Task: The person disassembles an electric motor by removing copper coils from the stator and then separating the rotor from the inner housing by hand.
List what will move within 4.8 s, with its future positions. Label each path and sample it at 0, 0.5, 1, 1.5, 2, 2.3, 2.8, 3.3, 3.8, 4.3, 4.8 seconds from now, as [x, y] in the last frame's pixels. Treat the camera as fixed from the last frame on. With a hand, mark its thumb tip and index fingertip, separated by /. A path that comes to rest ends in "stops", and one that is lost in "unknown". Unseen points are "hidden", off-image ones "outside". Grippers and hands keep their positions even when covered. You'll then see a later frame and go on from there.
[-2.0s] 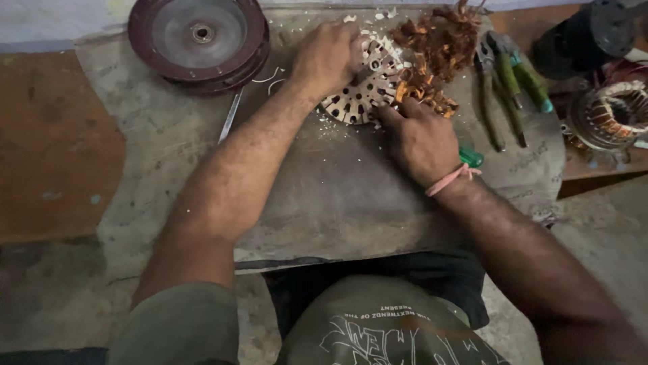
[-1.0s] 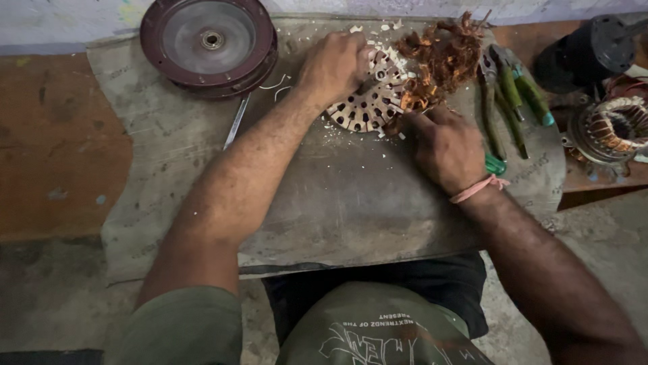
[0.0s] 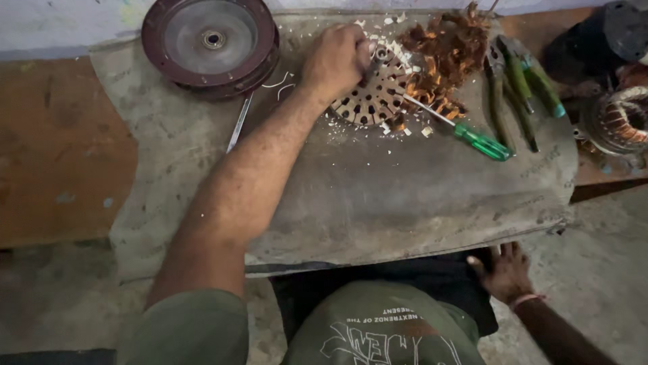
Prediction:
green-handled screwdriver: [474, 139] [474, 139] [474, 139] [474, 139] [474, 139] [474, 139] [482, 131] [490, 123] [485, 126] [485, 130] [492, 130]
left hand: [367, 45]/[363, 47] [369, 50]/[363, 49] [369, 50]/[362, 52] [342, 52]/[340, 33] [267, 324]/[269, 321] [285, 323]/[286, 315] [290, 308]/[289, 302] [293, 296]/[287, 290] [283, 301]/[284, 290] [304, 294]/[308, 292] [299, 306]/[296, 307]
right hand: [471, 253]/[483, 237] [396, 269]/[400, 255] [368, 260]/[373, 248] [382, 274]/[381, 267] [483, 262]/[461, 241] [454, 210]/[437, 192] [444, 105]/[440, 96] [414, 118]/[407, 99] [412, 108]/[409, 85] [413, 113]/[414, 95] [411, 115]/[414, 93]

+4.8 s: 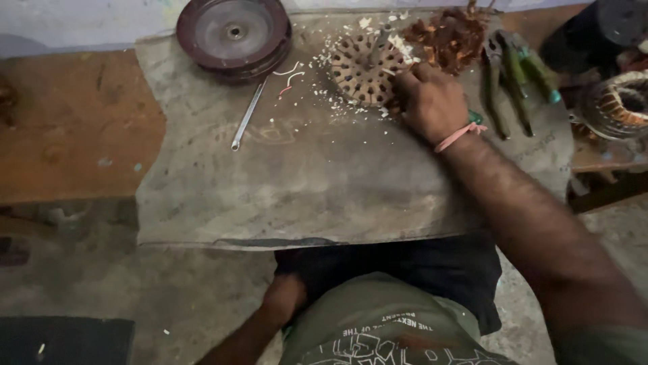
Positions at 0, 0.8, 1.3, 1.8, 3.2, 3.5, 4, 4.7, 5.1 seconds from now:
slotted metal stator core with shaft: [369, 69] [369, 69] [369, 69] [369, 69] [369, 69] [369, 69] [372, 82] [371, 81] [368, 75]
green-handled screwdriver: [475, 119] [473, 122] [471, 121] [452, 111] [452, 111] [452, 111] hidden hidden [473, 42]
left hand: [299, 296]/[297, 298] [279, 310]/[276, 311] [240, 324]/[238, 325] [344, 263]/[347, 233] [315, 172]/[316, 163] [312, 164]/[311, 155] [363, 47]/[347, 42] [374, 42]/[366, 47] [370, 35]/[362, 55]
right hand: [395, 102]/[397, 82] [412, 96]/[401, 81] [410, 84]/[408, 75] [414, 265]/[403, 249] [487, 318]/[486, 314] [492, 299]/[491, 293] [428, 110]/[432, 90] [407, 29]/[401, 32] [421, 52]/[393, 33]

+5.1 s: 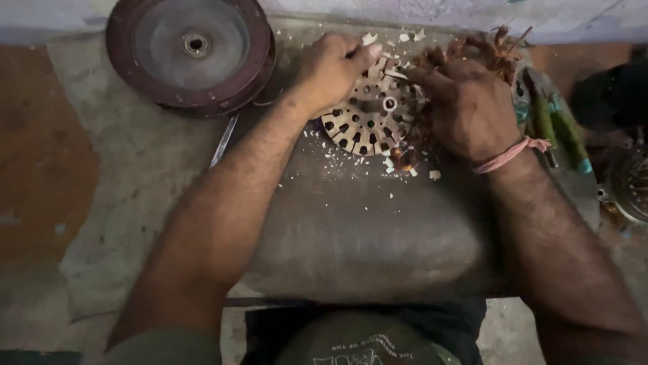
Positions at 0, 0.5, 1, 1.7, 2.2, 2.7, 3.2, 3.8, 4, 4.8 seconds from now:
green-handled screwdriver: [520, 114] [512, 121] [513, 126] [518, 125] [529, 126] [512, 127] [504, 126] hidden hidden [494, 182]
left hand: [374, 54]/[361, 75] [375, 54]/[361, 59] [376, 50]/[363, 63] [375, 49]/[362, 53] [373, 50]/[361, 55] [367, 53]/[357, 64] [365, 54]/[357, 69] [385, 66]/[379, 51] [370, 60]/[357, 57] [392, 68]/[362, 58]
right hand: [441, 96]/[410, 67] [440, 96]/[409, 67] [437, 101]/[404, 74] [429, 109]/[403, 74] [437, 73]/[430, 49] [425, 97]/[398, 81] [420, 105]/[391, 85] [445, 90]/[415, 68] [440, 101]/[413, 89] [396, 153]/[387, 132]

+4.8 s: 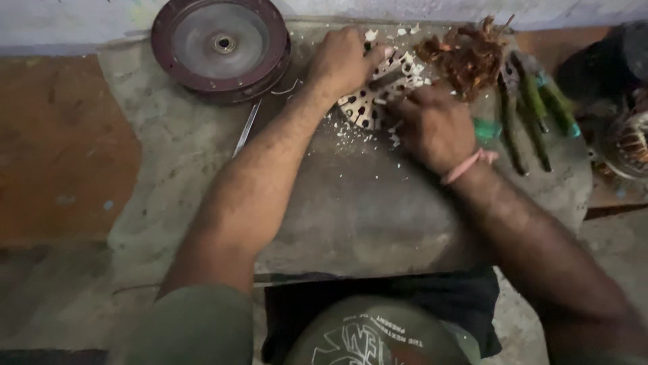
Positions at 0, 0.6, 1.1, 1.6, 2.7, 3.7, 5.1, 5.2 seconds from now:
green-handled screwdriver: [486, 130] [485, 137] [486, 134] [480, 131] [477, 137] [482, 141] [464, 168] [461, 155]
right hand: [398, 119]/[388, 101] [400, 124]/[391, 98] [403, 125]/[397, 97] [399, 110]/[392, 99] [397, 121]/[384, 104] [401, 127]/[395, 110] [396, 138]/[380, 114] [394, 127]/[385, 105]

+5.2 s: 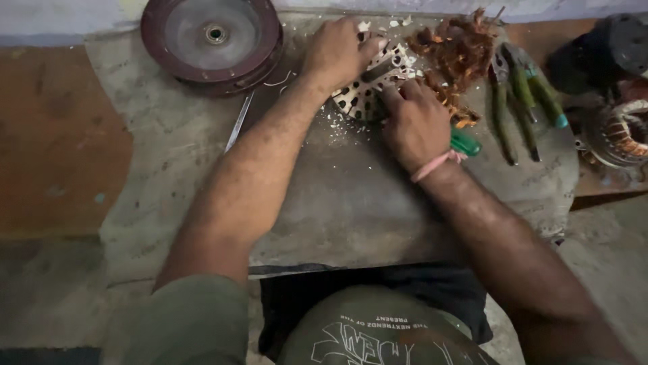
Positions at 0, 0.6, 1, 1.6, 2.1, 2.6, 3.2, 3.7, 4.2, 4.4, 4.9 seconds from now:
green-handled screwdriver: [464, 143] [466, 147] [463, 145] [464, 141] [465, 161] [464, 149] [461, 145] [476, 144] [482, 134] [476, 142] [477, 142]
right hand: [396, 115]/[388, 93] [396, 116]/[390, 99] [397, 113]/[387, 94] [394, 110]/[389, 94] [395, 129]/[384, 110] [396, 112]/[387, 93] [392, 107]/[385, 94] [404, 104]/[398, 87] [401, 104]/[393, 85] [399, 105]/[389, 90] [400, 114]/[393, 87]

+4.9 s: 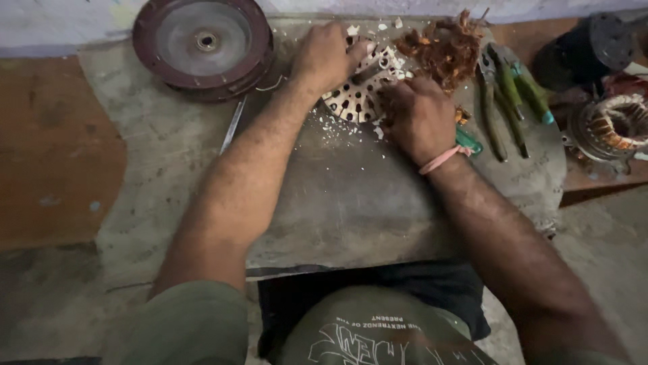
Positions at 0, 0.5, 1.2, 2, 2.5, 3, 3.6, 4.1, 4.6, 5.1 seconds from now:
green-handled screwdriver: [468, 141] [464, 144] [466, 145] [461, 142] [461, 140] [464, 141] [472, 145] [471, 154] [464, 144] [472, 153]
right hand: [393, 116]/[385, 90] [389, 120]/[379, 100] [385, 111]/[382, 95] [389, 115]/[377, 98] [391, 105]/[379, 94] [391, 110]/[387, 93] [394, 121]/[390, 104] [394, 128]/[389, 112] [396, 115]/[382, 96] [394, 137]/[389, 108]

